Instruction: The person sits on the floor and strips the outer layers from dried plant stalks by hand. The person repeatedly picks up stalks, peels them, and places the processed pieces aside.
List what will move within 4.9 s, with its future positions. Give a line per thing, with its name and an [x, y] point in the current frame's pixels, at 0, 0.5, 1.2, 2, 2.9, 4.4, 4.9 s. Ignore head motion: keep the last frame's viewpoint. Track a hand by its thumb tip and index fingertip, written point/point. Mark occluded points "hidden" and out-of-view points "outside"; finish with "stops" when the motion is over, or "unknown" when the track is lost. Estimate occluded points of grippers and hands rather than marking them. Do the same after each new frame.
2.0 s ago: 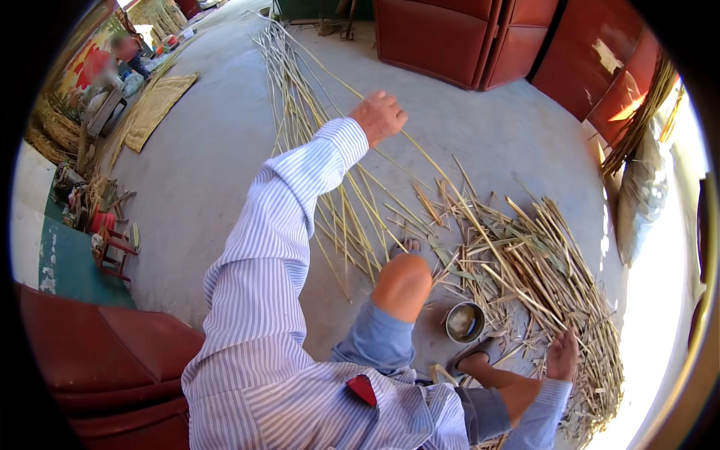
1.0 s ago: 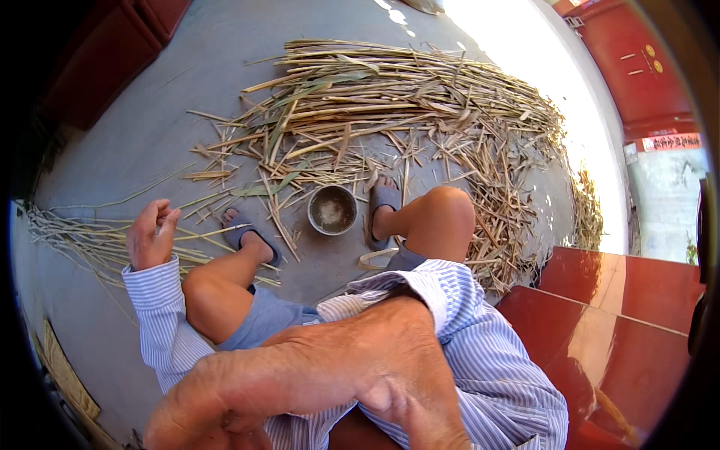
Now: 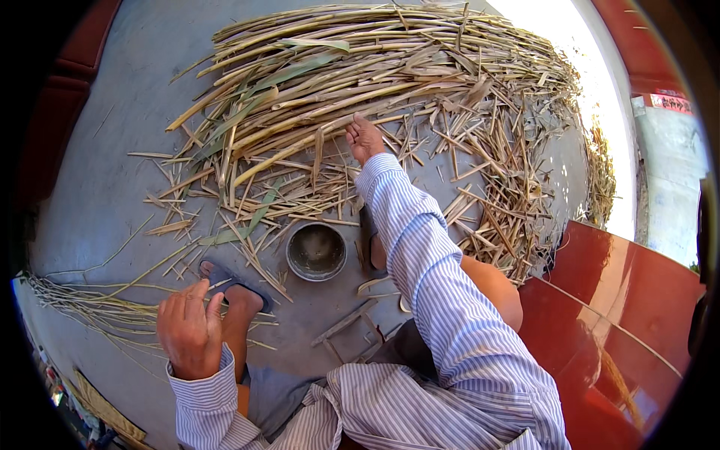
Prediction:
long dried reed stalk: [351, 124] [348, 168] [326, 211] [310, 183] [259, 214] [223, 196] [239, 208]
left hand: [216, 299]/[202, 285] [232, 256]/[201, 228] [241, 259]/[219, 252] [201, 300]/[188, 290] [234, 264]/[210, 265] [142, 256]/[107, 244] [162, 294]/[151, 288]
right hand: [356, 113]/[354, 115] [307, 158]/[290, 169] [248, 259]/[239, 241] [430, 97]/[419, 101] [326, 153]/[310, 152] [325, 136]/[320, 143] [414, 119]/[401, 121]

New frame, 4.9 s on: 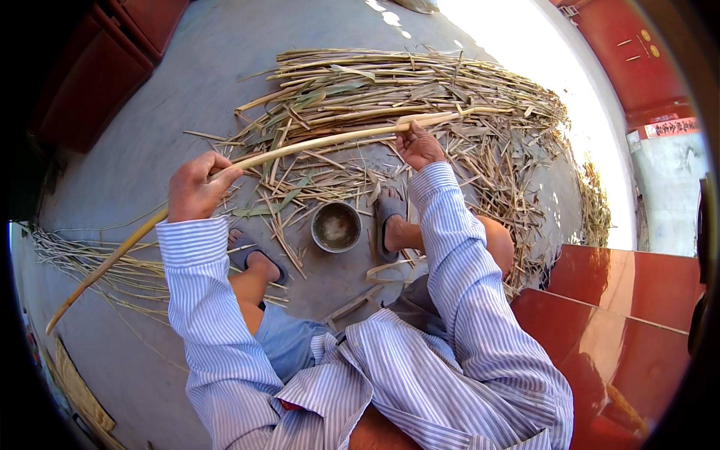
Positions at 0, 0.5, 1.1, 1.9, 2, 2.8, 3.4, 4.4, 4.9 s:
long dried reed stalk: [298, 147] [295, 154] [295, 159] [288, 161] [292, 161] [268, 150] [286, 127] [218, 158] [298, 107]
left hand: [235, 171]/[226, 168] [224, 178]/[213, 180] [222, 198]/[207, 193] [236, 191]/[215, 199] [241, 191]/[220, 199] [262, 159]/[245, 161] [207, 182]/[194, 190] [194, 178]/[187, 201] [281, 128]/[269, 131]
right hand: [414, 119]/[405, 121] [406, 125]/[397, 121] [431, 115]/[418, 116] [403, 105]/[395, 108] [403, 109]/[395, 113] [379, 127]/[371, 131] [460, 73]/[450, 73] [468, 57]/[454, 49] [381, 72]/[369, 72]

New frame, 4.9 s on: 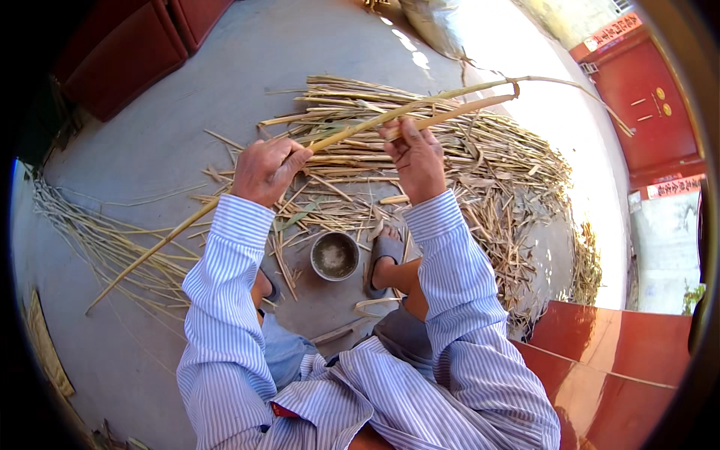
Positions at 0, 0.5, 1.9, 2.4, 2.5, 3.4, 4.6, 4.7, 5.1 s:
long dried reed stalk: [332, 139] [380, 162] [329, 137] [338, 140] [338, 135] [331, 148] [324, 156] [317, 159] [305, 159]
left hand: [313, 156]/[300, 155] [306, 208]/[288, 208] [322, 149]/[303, 149] [312, 158]/[293, 162] [309, 155]/[291, 160] [297, 171]/[273, 171] [294, 179]/[272, 180] [288, 181]/[266, 184] [297, 178]/[274, 177]
right hand: [412, 121]/[401, 119] [496, 121]/[478, 108] [362, 130]/[351, 126] [408, 125]/[402, 102] [411, 118]/[403, 100] [473, 131]/[464, 131] [441, 113]/[432, 115] [443, 113]/[435, 115] [372, 125]/[364, 128]

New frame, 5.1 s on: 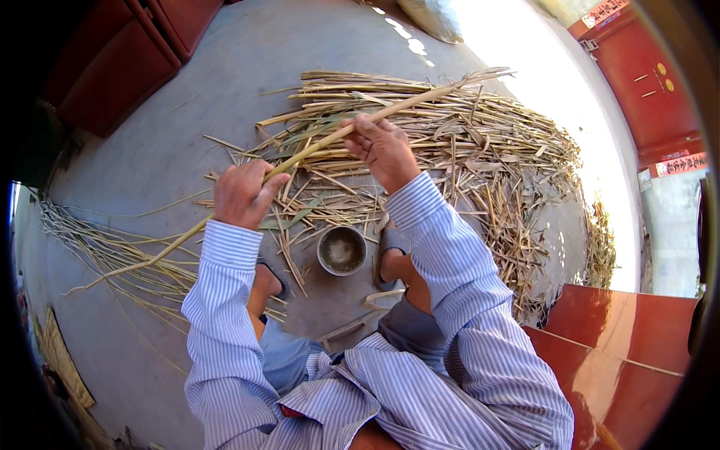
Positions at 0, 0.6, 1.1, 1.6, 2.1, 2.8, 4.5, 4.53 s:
long dried reed stalk: [298, 156] [289, 164] [286, 167] [297, 162] [293, 179] [283, 176] [322, 170] [322, 170]
left hand: [291, 177]/[269, 178] [263, 186]/[243, 192] [276, 183]/[252, 187] [293, 175]/[276, 173] [276, 193]/[255, 200] [259, 183]/[234, 201] [328, 184]/[313, 178] [326, 182]/[313, 177]
right hand: [364, 115]/[356, 120] [448, 96]/[439, 92] [397, 93]/[389, 100] [373, 105]/[369, 113] [458, 99]/[449, 99] [460, 110]/[442, 111] [431, 103]/[423, 112] [437, 102]/[428, 111]

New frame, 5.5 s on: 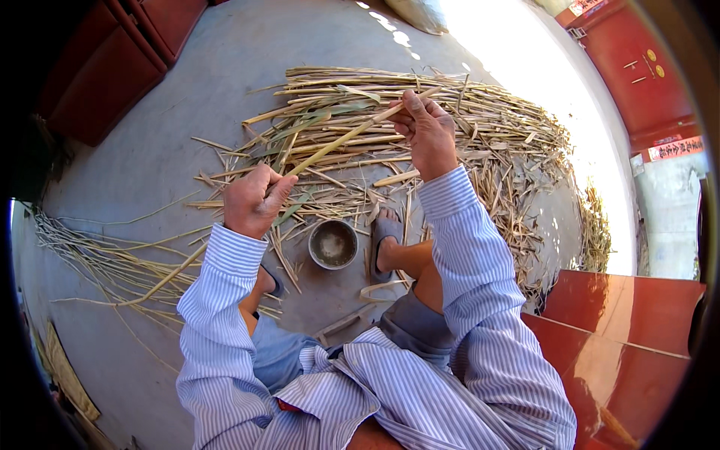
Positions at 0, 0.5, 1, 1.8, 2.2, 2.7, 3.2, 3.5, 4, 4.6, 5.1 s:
long dried reed stalk: [292, 173] [310, 170] [191, 205] [184, 228] [167, 231] [167, 231] [167, 231] [167, 231] [167, 231] hidden hidden
long dried reed stalk: hidden hidden hidden hidden hidden [378, 162] [378, 162] [378, 162] [391, 167] [401, 136] [357, 135]
left hand: [294, 179]/[277, 184] [296, 185]/[279, 189] [272, 182]/[264, 179] [258, 199]/[254, 198] [249, 219]/[245, 220] [261, 240]/[255, 219] [278, 234]/[275, 211] [288, 232]/[287, 208] [285, 235]/[282, 213] [306, 155]/[292, 147] [298, 148]/[289, 135]
right hand: [412, 93]/[405, 99] [457, 105]/[442, 105] [410, 134]/[406, 136] [263, 202]/[261, 204] [217, 237]/[217, 240] [314, 211]/[316, 210] [347, 171]/[349, 171] [343, 164]/[345, 167] [352, 165]/[349, 171] [381, 128]/[374, 127] [404, 120]/[398, 130]

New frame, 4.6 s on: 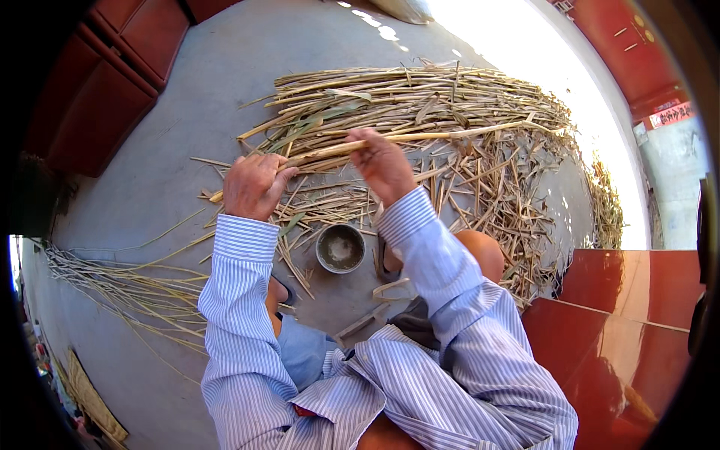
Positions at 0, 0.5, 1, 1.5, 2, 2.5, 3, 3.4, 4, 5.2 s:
long dried reed stalk: [388, 138] [343, 143] [342, 141] [336, 131] [335, 137] [315, 141] [297, 150] [299, 144] [304, 141] [292, 152]
left hand: [293, 172]/[279, 166] [283, 167]/[272, 156] [287, 144]/[271, 129] [262, 164]/[245, 167] [280, 162]/[263, 159] [233, 159]/[218, 161] [294, 157]/[280, 153] [244, 174]/[230, 175] [254, 170]/[236, 170] [279, 158]/[261, 151]
right hand: [366, 133]/[360, 133] [389, 121]/[385, 131] [331, 135]/[324, 146] [390, 113]/[381, 118] [430, 102]/[421, 106] [425, 110]/[417, 114] [327, 131]/[323, 139] [406, 103]/[397, 107] [411, 113]/[403, 118] [336, 131]/[331, 137]

